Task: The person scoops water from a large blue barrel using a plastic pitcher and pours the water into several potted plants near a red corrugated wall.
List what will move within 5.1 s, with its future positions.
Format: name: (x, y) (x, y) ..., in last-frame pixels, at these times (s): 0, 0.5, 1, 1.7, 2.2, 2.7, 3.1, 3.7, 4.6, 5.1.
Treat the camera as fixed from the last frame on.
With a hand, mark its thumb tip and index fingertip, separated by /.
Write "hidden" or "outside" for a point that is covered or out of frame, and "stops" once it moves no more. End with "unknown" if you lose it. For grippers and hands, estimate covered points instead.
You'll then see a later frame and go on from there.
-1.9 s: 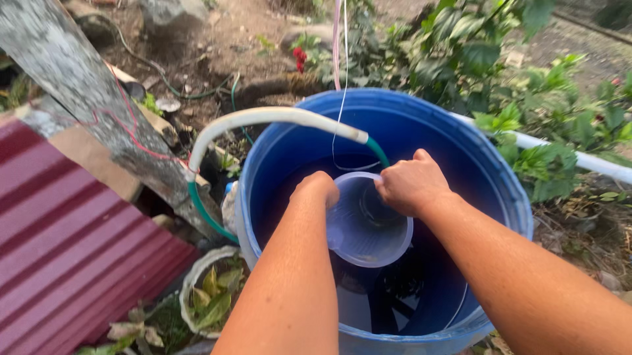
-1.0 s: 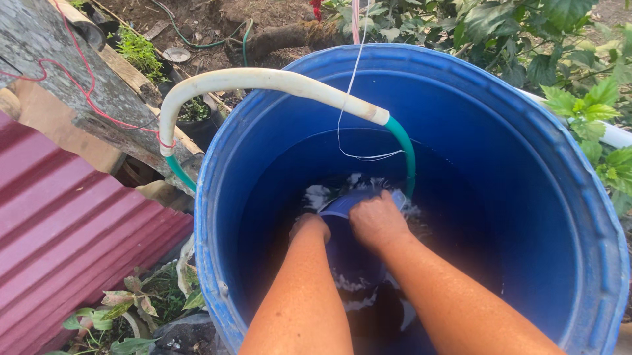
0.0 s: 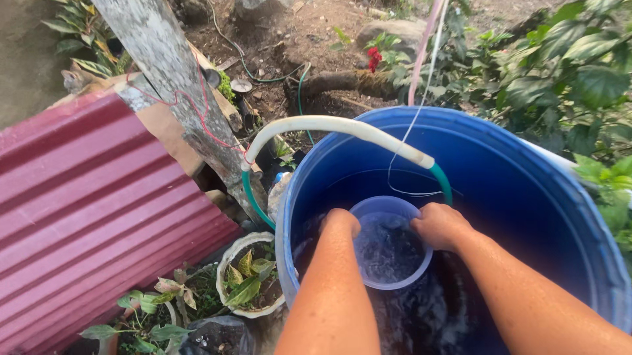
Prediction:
translucent purple plastic pitcher: (387, 244) (377, 281) (400, 255) (422, 101) (146, 223) (109, 313) (142, 311) (171, 308) (165, 285) (160, 281)
left hand: (348, 240)/(345, 230) (352, 270)/(346, 260) (358, 239)/(349, 225) (308, 40)/(306, 49) (33, 187)/(27, 187) (49, 307)/(37, 312) (92, 317)/(97, 305) (133, 302)/(134, 304) (120, 294)/(129, 286) (116, 285)/(123, 280)
right hand: (413, 223)/(418, 231) (398, 258)/(403, 267) (422, 240)/(428, 252) (469, 32)/(467, 59) (174, 177)/(199, 190) (140, 283)/(156, 287) (164, 286)/(173, 292) (184, 290)/(191, 291) (175, 274)/(181, 275) (176, 267)/(181, 269)

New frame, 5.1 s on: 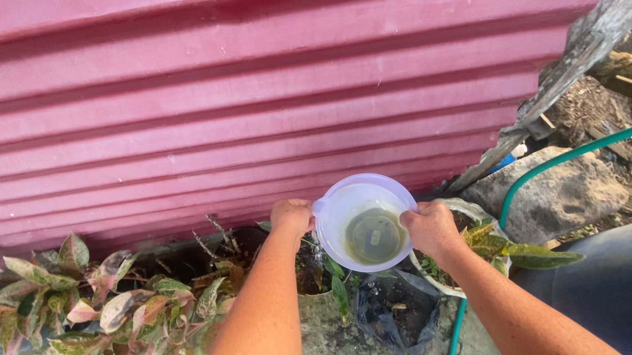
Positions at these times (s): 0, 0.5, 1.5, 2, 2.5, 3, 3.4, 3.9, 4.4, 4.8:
translucent purple plastic pitcher: (366, 223) (367, 209) (443, 204) (442, 206) (442, 203) (444, 202) (449, 200) (466, 200) (491, 210) (525, 234)
left hand: (310, 209)/(313, 205) (310, 194)/(311, 203) (381, 188)/(390, 185) (391, 194)/(388, 189) (384, 188)/(387, 189) (390, 187)/(392, 187) (399, 185)/(398, 183) (419, 173)/(416, 173) (438, 172)/(439, 174) (471, 202)/(470, 196)
right hand: (405, 217)/(398, 220) (405, 202)/(399, 208) (486, 198)/(478, 202) (484, 197)/(477, 202) (483, 192)/(475, 195) (485, 190)/(476, 194) (489, 193)/(480, 198) (510, 200)/(500, 205) (541, 213)/(529, 216) (580, 240)/(569, 243)

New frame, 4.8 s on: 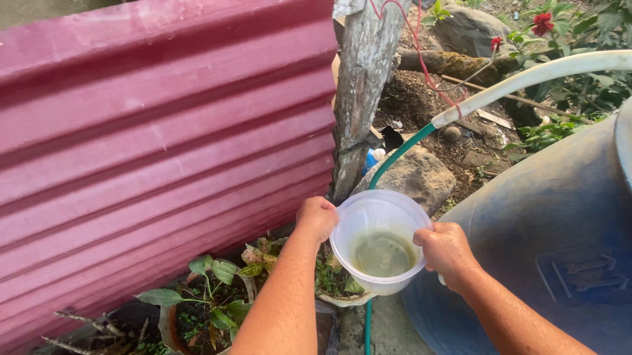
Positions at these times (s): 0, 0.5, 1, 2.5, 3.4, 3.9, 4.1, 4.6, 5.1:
translucent purple plastic pitcher: (381, 242) (399, 253) (408, 259) (415, 276) (398, 251) (380, 238) (353, 240) (279, 273) (245, 291)
left hand: (336, 220)/(336, 215) (355, 227)/(356, 219) (365, 229)/(367, 221) (374, 241)/(375, 232) (354, 222)/(354, 215) (337, 218)/(333, 209) (310, 222)/(307, 215) (232, 249)/(237, 250) (206, 280)/(209, 273)
right hand: (418, 238)/(414, 242) (435, 251)/(430, 256) (446, 260)/(439, 264) (454, 281)/(446, 286) (433, 251)/(426, 255) (414, 239)/(409, 242) (388, 239)/(381, 240) (310, 264)/(310, 267) (268, 280)/(274, 277)

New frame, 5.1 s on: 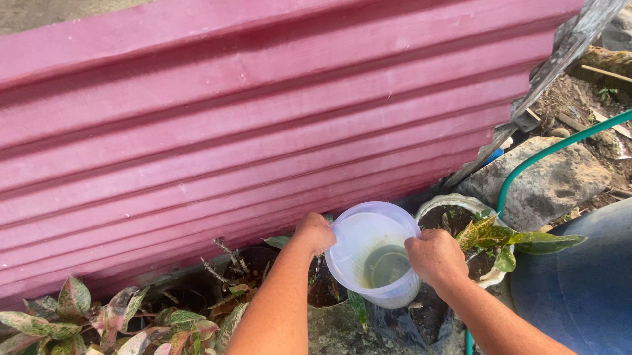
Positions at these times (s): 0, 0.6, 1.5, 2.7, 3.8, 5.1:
translucent purple plastic pitcher: (375, 253) (389, 253) (327, 259) (283, 272) (317, 279) (293, 272)
left hand: (330, 239)/(330, 233) (344, 234)/(348, 221) (282, 241)/(285, 237) (243, 260)/(246, 254) (277, 264)/(281, 258) (237, 281)/(240, 275)
right hand: (412, 244)/(411, 243) (422, 253)/(420, 257) (362, 249)/(359, 252) (308, 260)/(310, 251) (343, 268)/(347, 271) (317, 247)/(320, 249)

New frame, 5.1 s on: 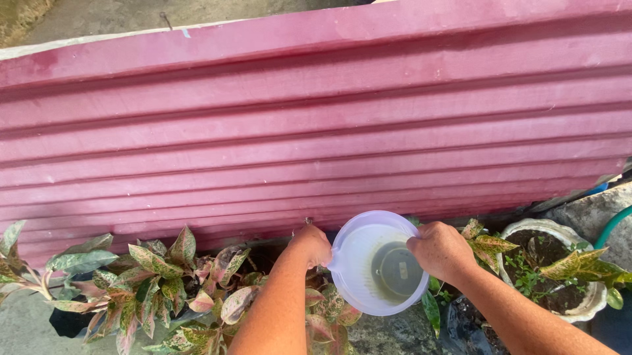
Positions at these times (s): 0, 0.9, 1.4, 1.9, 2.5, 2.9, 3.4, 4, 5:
translucent purple plastic pitcher: (380, 263) (399, 281) (355, 263) (299, 264) (280, 266) (297, 270) (308, 282) (285, 284) (312, 275)
left hand: (323, 263)/(324, 258) (342, 285)/(342, 276) (305, 264)/(304, 263) (256, 262)/(257, 257) (240, 258)/(243, 253) (254, 260)/(260, 255) (263, 278)/(271, 269) (240, 278)/(243, 277) (264, 265)/(271, 261)
right hand: (413, 243)/(412, 245) (429, 256)/(431, 256) (387, 243)/(388, 250) (323, 245)/(328, 252) (303, 250)/(307, 256) (318, 255)/(325, 260) (335, 267)/(339, 272) (307, 266)/(309, 270) (333, 256)/(337, 259)

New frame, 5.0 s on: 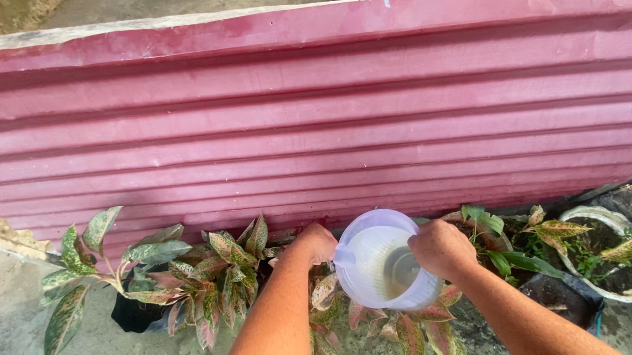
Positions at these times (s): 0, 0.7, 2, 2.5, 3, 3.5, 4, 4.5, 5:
translucent purple plastic pitcher: (388, 261) (305, 240) (275, 232) (287, 237) (266, 244) (263, 229) (279, 235) (258, 229) (269, 214)
left hand: (334, 253)/(338, 250) (259, 236)/(260, 234) (234, 231)/(236, 229) (246, 239)/(249, 234) (224, 249)/(230, 242) (222, 230)/(227, 227) (237, 231)/(240, 230) (218, 229)/(221, 228) (228, 213)/(230, 212)
right hand: (416, 241)/(415, 245) (336, 222)/(339, 229) (293, 208)/(297, 211) (304, 212)/(307, 214) (279, 219)/(282, 221) (278, 204)/(281, 205) (293, 209)/(297, 210) (271, 202)/(275, 203) (282, 187)/(284, 187)

